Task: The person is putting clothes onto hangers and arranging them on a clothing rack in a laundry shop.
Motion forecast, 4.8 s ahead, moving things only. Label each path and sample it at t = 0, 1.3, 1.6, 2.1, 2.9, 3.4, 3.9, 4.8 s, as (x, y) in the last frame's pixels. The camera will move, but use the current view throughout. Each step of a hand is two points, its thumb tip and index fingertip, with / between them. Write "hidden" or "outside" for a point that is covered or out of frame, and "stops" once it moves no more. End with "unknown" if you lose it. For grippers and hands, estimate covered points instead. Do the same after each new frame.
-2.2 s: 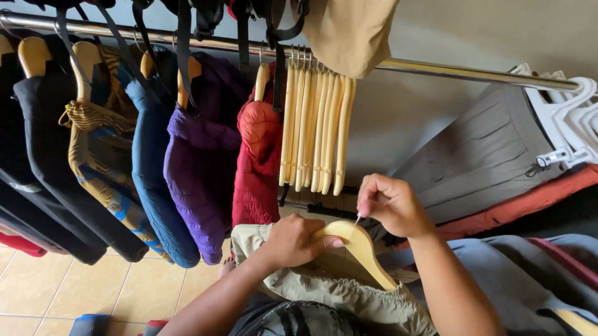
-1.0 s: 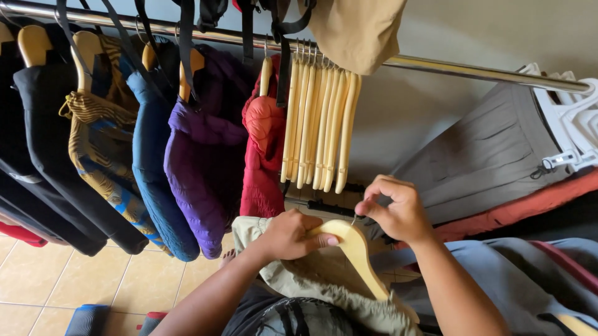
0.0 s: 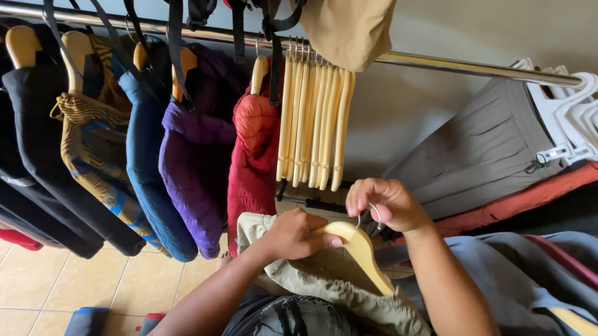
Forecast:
khaki pants on a wooden hanger: (338, 269) (337, 265) (328, 256) (332, 266) (329, 266) (327, 276) (326, 260) (332, 264)
left hand: (340, 242)/(315, 244) (338, 240)/(312, 245) (338, 228)/(314, 231) (337, 239)/(315, 241) (335, 237)/(315, 236) (336, 248)/(309, 249) (336, 231)/(311, 233) (339, 238)/(316, 239)
right hand: (383, 215)/(361, 207) (366, 203)/(359, 192) (350, 185)/(370, 194) (383, 222)/(352, 199) (340, 192)/(364, 209) (376, 232)/(353, 208) (344, 194)/(374, 203) (361, 214)/(358, 204)

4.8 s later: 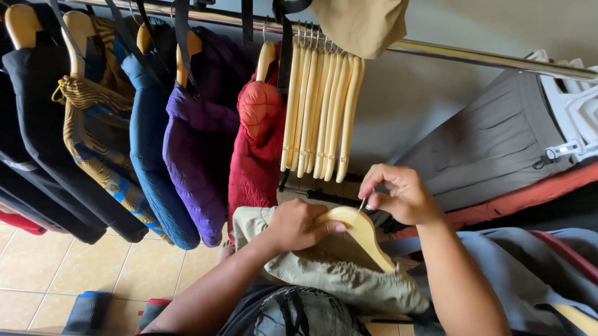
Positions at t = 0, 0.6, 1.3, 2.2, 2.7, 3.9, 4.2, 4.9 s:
left hand: (344, 230)/(320, 230) (340, 227)/(317, 232) (343, 227)/(318, 227) (343, 229)/(320, 230) (345, 226)/(323, 231) (341, 222)/(318, 225) (345, 234)/(319, 233) (345, 221)/(326, 219)
right hand: (368, 206)/(365, 196) (373, 207)/(355, 177) (354, 191)/(374, 194) (370, 204)/(366, 194) (361, 196)/(358, 177) (384, 198)/(362, 178) (391, 220)/(369, 204) (357, 185)/(361, 181)

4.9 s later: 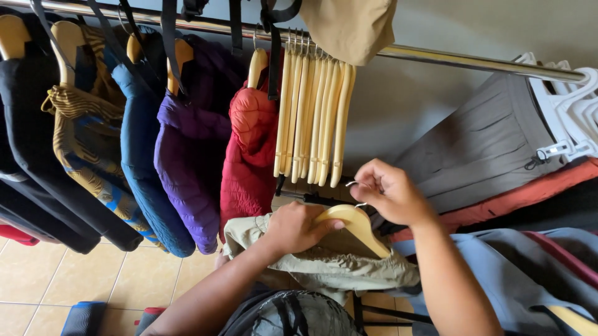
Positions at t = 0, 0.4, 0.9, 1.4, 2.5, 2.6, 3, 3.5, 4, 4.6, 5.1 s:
left hand: (340, 225)/(321, 224) (342, 233)/(317, 237) (338, 221)/(314, 224) (336, 230)/(316, 235) (340, 226)/(319, 231) (340, 228)/(318, 232) (345, 223)/(321, 228) (341, 221)/(320, 222) (340, 228)/(319, 232) (338, 222)/(314, 224) (343, 236)/(321, 238)
right hand: (351, 189)/(355, 185) (377, 210)/(356, 194) (350, 185)/(371, 191) (382, 208)/(357, 189) (371, 185)/(361, 178) (380, 190)/(363, 171) (348, 189)/(353, 196) (351, 178)/(376, 192) (369, 209)/(353, 188) (347, 189)/(372, 195) (388, 218)/(364, 202)

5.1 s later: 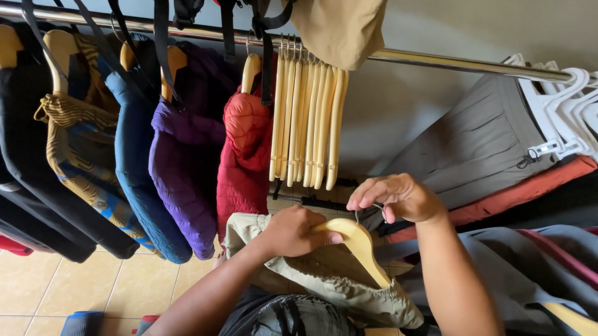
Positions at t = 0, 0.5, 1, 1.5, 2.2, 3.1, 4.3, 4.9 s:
khaki pants on a wooden hanger: (331, 264) (333, 255) (332, 254) (337, 257) (381, 198) (373, 143) (308, 152) (308, 152)
black clothing rack with hanging shirts: (540, 283) (540, 283) (540, 283) (540, 283) (540, 283) (540, 283) outside outside
left hand: (340, 239)/(318, 242) (343, 227)/(320, 227) (346, 227)/(321, 230) (337, 222)/(330, 230) (344, 200)/(338, 170) (357, 189)/(356, 159) outside/(513, 326) (447, 334)/outside
right hand: (385, 221)/(360, 204) (349, 191)/(361, 191) (347, 183)/(368, 194) (397, 280)/(391, 254) (417, 218)/(428, 221) (379, 160)/(401, 139) outside outside

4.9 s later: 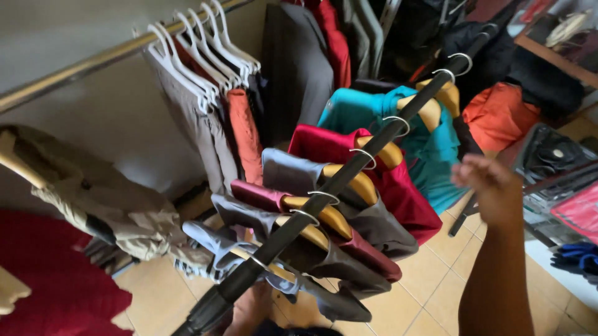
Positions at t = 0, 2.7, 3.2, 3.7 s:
black clothing rack with hanging shirts: (341, 182) outside outside outside
left hand: (273, 279)/(267, 290) outside outside outside

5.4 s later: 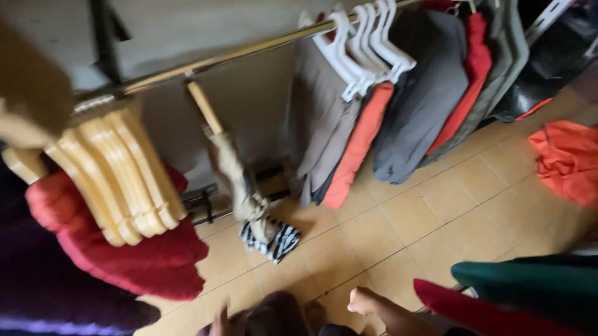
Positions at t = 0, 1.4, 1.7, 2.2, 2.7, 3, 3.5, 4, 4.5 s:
khaki pants on a wooden hanger: (232, 168) (204, 164) (197, 170) (206, 180) (206, 177) (204, 159) (197, 136) stops
gray pants on a white clip hanger: (320, 126) (320, 126) (304, 122) (300, 122) (302, 128) (279, 139) (224, 130) (223, 147) (232, 163)
black pants on a white clip hanger: hidden (330, 69) (328, 73) (338, 70) (334, 77) (292, 103) (241, 112) (242, 117) (250, 125)
left hand: (248, 298)/(226, 282) (198, 150)/(180, 147) (203, 165)/(181, 164) (203, 202)/(187, 208) (218, 220)/(214, 225) (217, 197)/(201, 194) (237, 115)/(227, 120) (219, 127)/(216, 130) (221, 156)/(216, 158)
right hand: (353, 306)/(359, 311) (326, 93)/(331, 71) (324, 92)/(333, 61) (338, 91)/(344, 63) (330, 100)/(334, 90) (285, 121)/(290, 113) (243, 136)/(239, 120) (258, 117)/(271, 122) (262, 128)/(273, 129)

